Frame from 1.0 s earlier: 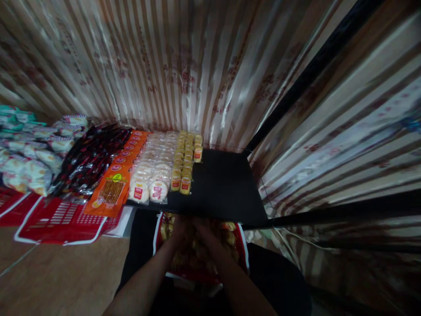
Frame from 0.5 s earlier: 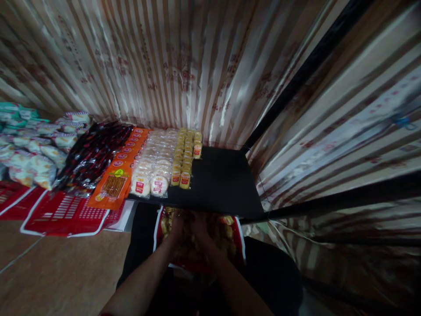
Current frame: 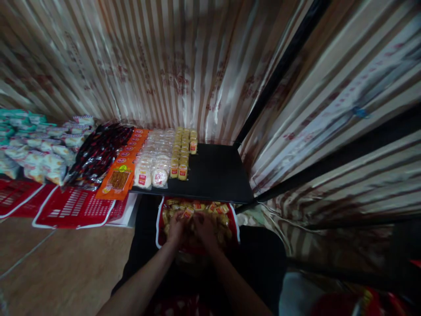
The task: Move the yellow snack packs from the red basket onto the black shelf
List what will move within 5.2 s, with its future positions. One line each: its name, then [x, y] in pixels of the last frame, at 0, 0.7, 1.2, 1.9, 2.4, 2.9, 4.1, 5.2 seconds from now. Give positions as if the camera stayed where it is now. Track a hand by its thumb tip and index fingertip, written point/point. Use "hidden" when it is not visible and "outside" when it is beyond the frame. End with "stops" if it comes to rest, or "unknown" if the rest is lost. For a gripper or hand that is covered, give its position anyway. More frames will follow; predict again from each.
yellow snack pack with red label: [187, 213] [205, 190] [201, 162] [195, 147] [194, 149] stops
left hand: [187, 215]/[184, 212] [198, 204]/[197, 194] [201, 174]/[202, 169] [197, 156]/[196, 155] [198, 159]/[197, 156] [202, 162]/[201, 159] [172, 207]/[174, 202] [185, 220]/[188, 212]
right hand: [196, 216]/[195, 214] [206, 195]/[205, 188] [203, 167]/[202, 162] [197, 155]/[197, 147] [199, 155]/[196, 147] [201, 163]/[199, 155] [186, 216]/[181, 208] [193, 221]/[189, 217]

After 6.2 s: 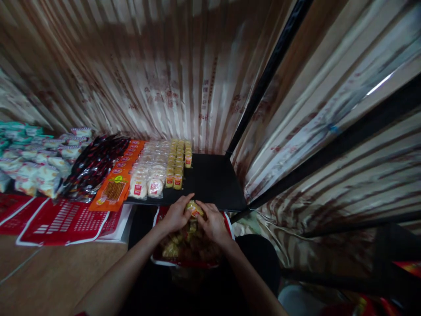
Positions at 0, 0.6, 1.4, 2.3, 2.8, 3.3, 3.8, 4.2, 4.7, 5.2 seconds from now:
yellow snack pack with red label: [194, 209] [195, 179] [189, 163] stops
yellow snack pack with red label: hidden hidden hidden hidden hidden hidden hidden [179, 231] [186, 217] [191, 212]
left hand: [188, 211]/[195, 195] [194, 190]/[195, 182] [193, 175]/[190, 170] [194, 177]/[191, 172] [197, 211]/[201, 203] [174, 248]/[174, 239] [165, 251]/[175, 243] [177, 236]/[179, 231] [186, 216]/[186, 214] [190, 209]/[187, 209]
right hand: [198, 214]/[195, 202] [197, 185]/[196, 182] [191, 167]/[191, 164] [194, 173]/[194, 167] [200, 204]/[196, 197] [186, 247]/[181, 240] [185, 259]/[179, 256] [182, 244]/[181, 232] [188, 225]/[186, 216] [193, 219]/[193, 210]

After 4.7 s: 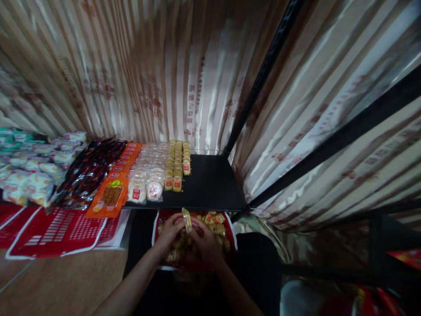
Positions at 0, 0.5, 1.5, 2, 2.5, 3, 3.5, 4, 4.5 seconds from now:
yellow snack pack with red label: [187, 219] [193, 214] [196, 182] [188, 176] stops
left hand: [188, 219]/[187, 217] [190, 212]/[188, 212] [193, 197]/[195, 191] [194, 186]/[191, 178] [192, 184]/[191, 178] [195, 187]/[195, 179] stops
right hand: [189, 228]/[187, 219] [194, 221]/[194, 212] [196, 187]/[197, 183] [191, 174]/[191, 172] [192, 178]/[191, 175] [195, 177]/[190, 176] [196, 178]/[191, 177] [193, 176]/[190, 175] [191, 169]/[189, 170]

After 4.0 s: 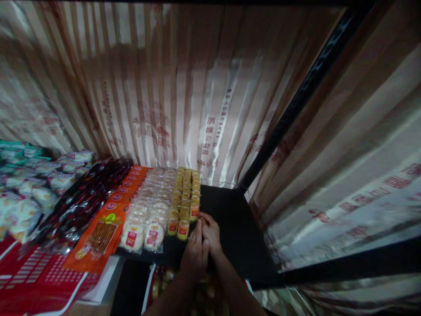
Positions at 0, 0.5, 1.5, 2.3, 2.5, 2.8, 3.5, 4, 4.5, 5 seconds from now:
right hand: [201, 218]/[197, 215] [200, 208]/[196, 207] unknown

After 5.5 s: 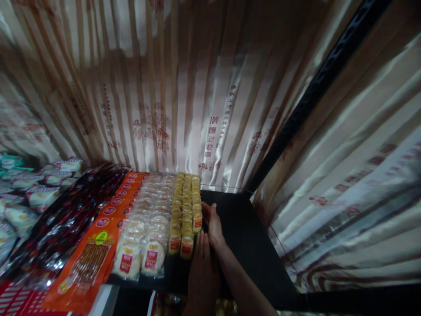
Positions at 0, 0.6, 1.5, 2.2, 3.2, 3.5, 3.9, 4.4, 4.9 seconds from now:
left hand: [209, 256]/[206, 237] [208, 258]/[207, 237] [207, 257]/[206, 236] [207, 258]/[207, 238] [206, 261]/[207, 239] [207, 259]/[208, 239] [206, 259]/[208, 238] [205, 248]/[204, 228] [209, 246]/[204, 228]
right hand: [215, 204]/[202, 204] [211, 191]/[200, 189] [210, 200]/[206, 198] [196, 222]/[197, 214] [197, 221]/[201, 221] [199, 223]/[201, 221] [204, 216]/[203, 221] [214, 210]/[205, 211] unknown

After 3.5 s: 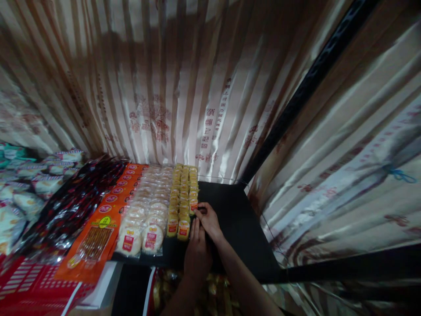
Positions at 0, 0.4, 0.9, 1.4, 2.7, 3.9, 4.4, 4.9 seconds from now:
left hand: [202, 241]/[203, 223] [201, 241]/[204, 223] [201, 231]/[200, 214] [204, 230]/[200, 214] [200, 235]/[199, 214] outside/[205, 297] [184, 311]/[190, 284] unknown
right hand: [195, 209]/[197, 208] [201, 203]/[199, 208] [209, 197]/[202, 199] unknown

